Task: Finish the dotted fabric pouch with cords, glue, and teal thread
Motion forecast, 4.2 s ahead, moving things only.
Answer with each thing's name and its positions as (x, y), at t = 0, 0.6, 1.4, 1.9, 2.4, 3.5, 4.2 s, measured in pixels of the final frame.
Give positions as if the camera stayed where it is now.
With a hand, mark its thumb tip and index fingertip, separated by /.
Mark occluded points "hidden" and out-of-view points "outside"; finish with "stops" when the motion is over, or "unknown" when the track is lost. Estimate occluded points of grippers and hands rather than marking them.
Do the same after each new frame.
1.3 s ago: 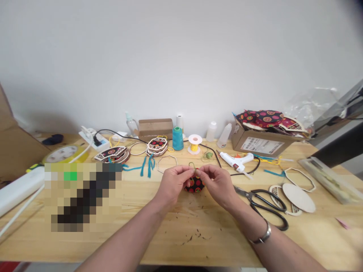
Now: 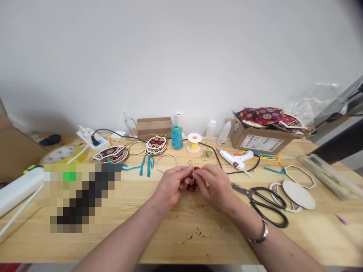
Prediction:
left hand: (195, 168)/(192, 174) (197, 169)/(195, 175) (197, 168)/(196, 175) (199, 172)/(200, 178) (201, 173)/(202, 182) (200, 170)/(198, 177) (200, 173)/(199, 180)
right hand: (197, 175)/(194, 177) (194, 173)/(192, 178) (196, 170)/(196, 176) (197, 166)/(198, 176) (200, 165)/(203, 172) (197, 171)/(198, 166) (200, 165)/(203, 171)

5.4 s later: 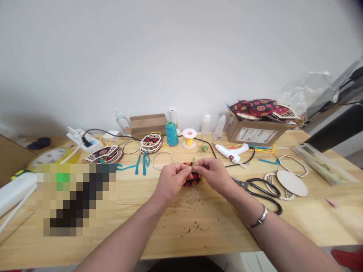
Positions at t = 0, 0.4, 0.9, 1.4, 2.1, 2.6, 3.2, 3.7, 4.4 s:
left hand: (193, 168)/(193, 174) (191, 164)/(194, 168) (193, 165)/(194, 169) (184, 161)/(189, 161) (194, 171)/(201, 166) (194, 169)/(197, 166) (193, 165)/(194, 168) (198, 170)/(196, 179) (197, 169)/(195, 174)
right hand: (192, 168)/(194, 171) (194, 164)/(195, 168) (195, 164)/(194, 168) (193, 165)/(197, 170) (197, 171)/(196, 173) (195, 168)/(195, 173) (192, 168)/(192, 160) (195, 173)/(189, 167) (199, 156)/(197, 166)

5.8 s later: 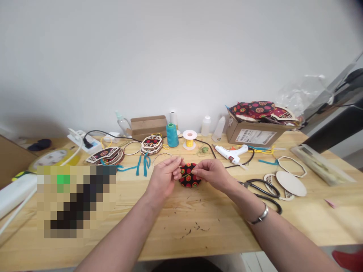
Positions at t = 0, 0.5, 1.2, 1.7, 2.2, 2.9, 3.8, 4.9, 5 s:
short olive green cord loop: (182, 164) (192, 166) (195, 167) (193, 167) (192, 167) (192, 166) stops
left hand: (184, 159)/(184, 162) (196, 166)/(196, 173) (195, 168)/(195, 172) (196, 168)/(196, 173) (196, 170)/(196, 171) (194, 167)/(194, 171) (196, 168)/(197, 172) (199, 169)/(198, 169) (198, 169)/(198, 169)
right hand: (191, 171)/(194, 175) (194, 169)/(196, 173) (201, 155)/(200, 165) (193, 172)/(191, 164) (194, 168)/(193, 168) (195, 165)/(195, 166) (197, 164)/(197, 166) (194, 167)/(196, 168) (194, 167)/(196, 168)

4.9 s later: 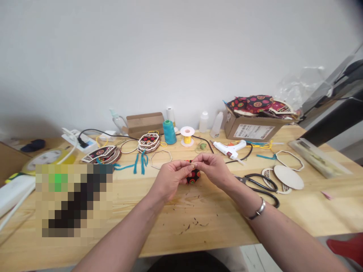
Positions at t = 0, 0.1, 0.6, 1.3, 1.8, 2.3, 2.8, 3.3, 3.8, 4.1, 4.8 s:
short olive green cord loop: (192, 164) (192, 165) (186, 162) (189, 160) (193, 173) (196, 175) (198, 177) (198, 177) (171, 163) (175, 166) (179, 170)
large black scissors: (254, 185) (254, 185) (254, 185) (251, 186) (240, 194) (222, 205) (221, 204) (244, 189) (256, 188) (260, 188) (260, 188)
left hand: (196, 166)/(195, 166) (195, 165)/(195, 165) (187, 160)/(187, 164) (190, 159)/(190, 163) (194, 173)/(193, 180) (196, 175)/(197, 180) (200, 179)/(202, 187) (198, 178)/(198, 184) (174, 163)/(173, 169) (176, 168)/(176, 172) (179, 171)/(182, 172)
right hand: (191, 164)/(193, 165) (192, 163)/(194, 165) (205, 158)/(203, 156) (272, 195)/(254, 183) (230, 200)/(231, 196) (215, 219)/(226, 212) (214, 216)/(225, 217) (235, 192)/(245, 200) (258, 185)/(266, 194) (207, 179)/(200, 168) (192, 179)/(190, 179)

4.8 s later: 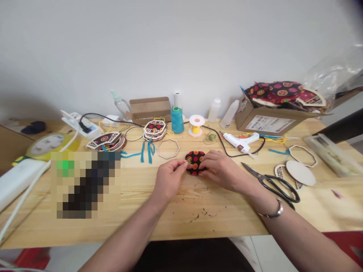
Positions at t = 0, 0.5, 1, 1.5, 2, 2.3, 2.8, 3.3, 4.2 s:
short olive green cord loop: (189, 162) (192, 166) (193, 167) (193, 167) (195, 168) stops
white hot glue gun: (240, 142) (240, 142) (240, 142) (240, 142) (240, 142) (240, 142) (240, 142) (238, 143) (261, 155)
left hand: (189, 163)/(192, 164) (192, 166)/(195, 167) (193, 167)/(196, 168) (192, 167)/(196, 168) (194, 169)/(197, 168) stops
right hand: (202, 171)/(200, 172) (202, 173)/(200, 175) (201, 172)/(201, 174) (202, 171)/(204, 175) (202, 168)/(202, 172) (202, 167)/(202, 172) (202, 165)/(201, 170) (252, 141)/(238, 135) (259, 164)/(256, 148)

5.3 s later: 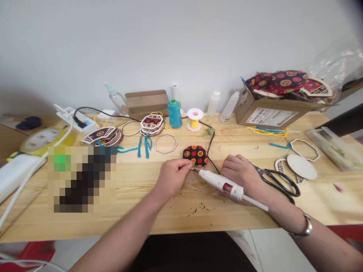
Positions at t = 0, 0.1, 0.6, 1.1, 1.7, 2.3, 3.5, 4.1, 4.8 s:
short olive green cord loop: (193, 166) (193, 166) (193, 166) (193, 166) (193, 166) (175, 172) (175, 169) (185, 170) (186, 171)
white hot glue gun: (223, 184) (223, 184) (225, 183) (223, 182) (226, 183) (226, 182) (225, 176) stops
left hand: (192, 164)/(195, 163) (192, 164)/(195, 163) (192, 164)/(195, 164) (193, 165)/(195, 163) (192, 165)/(195, 164) (194, 178)/(199, 179) (192, 173)/(198, 174) (193, 173)/(194, 173) (192, 171)/(194, 172)

